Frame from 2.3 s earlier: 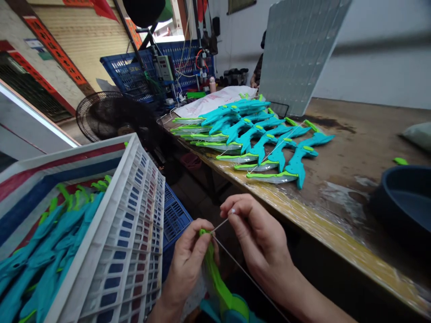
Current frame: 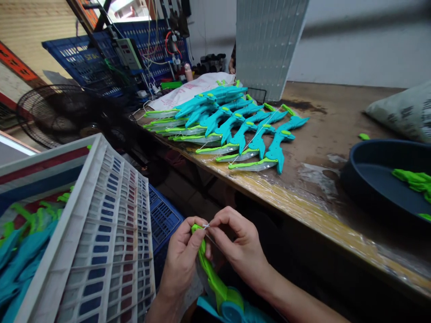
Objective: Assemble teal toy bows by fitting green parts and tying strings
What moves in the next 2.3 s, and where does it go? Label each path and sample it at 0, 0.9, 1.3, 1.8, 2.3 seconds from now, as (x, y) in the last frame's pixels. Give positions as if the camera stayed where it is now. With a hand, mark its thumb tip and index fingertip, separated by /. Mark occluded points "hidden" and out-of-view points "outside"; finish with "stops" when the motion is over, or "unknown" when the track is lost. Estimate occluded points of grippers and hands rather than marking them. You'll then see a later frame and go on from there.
white string: (217, 247) (218, 257) (215, 258) (218, 262) (210, 238)
left hand: (204, 227)/(206, 227) (208, 226)/(207, 235) (208, 227)/(208, 235) (207, 226)/(208, 239) (207, 227)/(209, 235)
right hand: (211, 227)/(212, 234) (213, 228)/(213, 235) (214, 232)/(209, 237) (219, 232)/(218, 239) (204, 243)/(204, 235)

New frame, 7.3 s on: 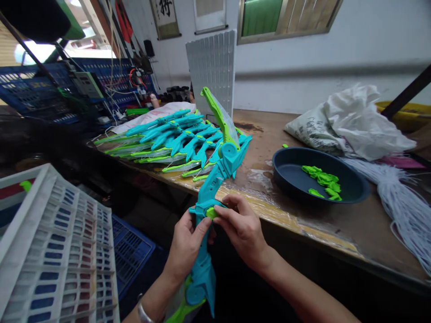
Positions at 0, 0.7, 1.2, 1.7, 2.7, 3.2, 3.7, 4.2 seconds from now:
teal toy bow with green tips: (205, 211) (208, 219) (190, 212) (201, 213) (198, 217) (198, 224) (197, 216) (200, 225)
small green plastic part: (211, 213) (214, 223) hidden hidden hidden hidden (189, 215) (199, 231)
small green plastic part: hidden hidden (309, 169) (297, 170) (204, 220) (205, 227) (208, 216) hidden
left hand: (212, 216)/(211, 212) (212, 222)/(208, 216) (193, 208)/(202, 201) (194, 200)/(214, 205) (202, 214)/(212, 231) (197, 212)/(209, 224) (190, 206)/(197, 206) (198, 224)/(196, 207)
right hand: (218, 217)/(212, 212) (211, 237)/(215, 223) (304, 166)/(308, 164) (297, 167)/(301, 167) (209, 218)/(210, 218) (210, 225)/(210, 229) (192, 243)/(205, 236) (205, 243)/(225, 240)

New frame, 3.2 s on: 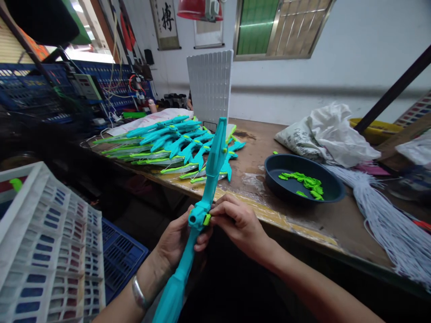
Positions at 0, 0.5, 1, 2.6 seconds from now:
teal toy bow with green tips: (199, 217) (198, 210) (201, 219) (205, 232)
small green plastic part: hidden (191, 209) (200, 224) (200, 231)
small green plastic part: (207, 219) (208, 210) hidden hidden
left hand: (199, 207)/(209, 217) (192, 201)/(197, 202) (200, 217)/(196, 203) (202, 225)/(210, 228)
right hand: (211, 217)/(211, 220) (194, 234)/(205, 228) (205, 234)/(224, 231) (322, 212)/(323, 217)

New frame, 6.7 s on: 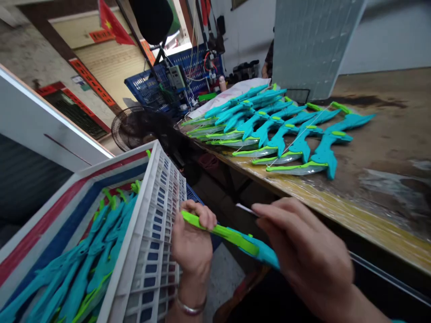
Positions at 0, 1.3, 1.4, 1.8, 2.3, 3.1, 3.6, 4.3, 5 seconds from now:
teal toy bow with green tips: (266, 255) (229, 290) (242, 311) (249, 304) (256, 286) (259, 293) (258, 285) (257, 288) (254, 283)
white string: (246, 209) (326, 279) (332, 285) (244, 240) (263, 243) (241, 231) (238, 228) (241, 224) (243, 230)
left hand: (180, 211)/(197, 211) (206, 232)/(220, 233) (211, 232)/(214, 218) (228, 234)/(231, 231) (244, 232)/(249, 240) (236, 223)/(243, 229) (238, 223)/(243, 229) (239, 216)/(243, 230) (238, 221)/(244, 229)
right hand: (271, 221)/(258, 214) (212, 248)/(205, 240) (216, 242)/(210, 244) (241, 217)/(237, 227) (269, 205)/(269, 214) (247, 228)/(243, 237) (243, 221)/(246, 232) (241, 221)/(249, 230) (243, 219)/(244, 229)

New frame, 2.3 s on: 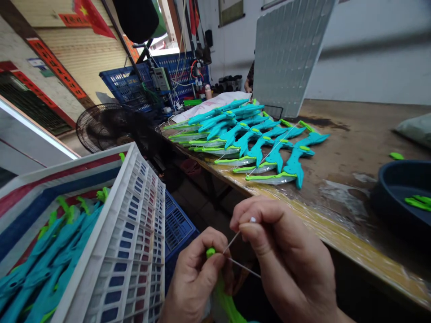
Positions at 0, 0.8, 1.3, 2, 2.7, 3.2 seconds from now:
white string: (239, 264) (218, 248) (215, 245) (219, 239) (221, 245) (219, 241)
left hand: (221, 250)/(226, 257) (214, 238)/(220, 245) (216, 239)/(220, 245) (217, 231)/(221, 245) (216, 235)/(222, 244) (214, 233)/(218, 246)
right hand: (245, 224)/(245, 236) (224, 245)/(220, 256) (221, 237)/(223, 249) (219, 237)/(226, 246) (221, 234)/(221, 245) (226, 237)/(224, 253)

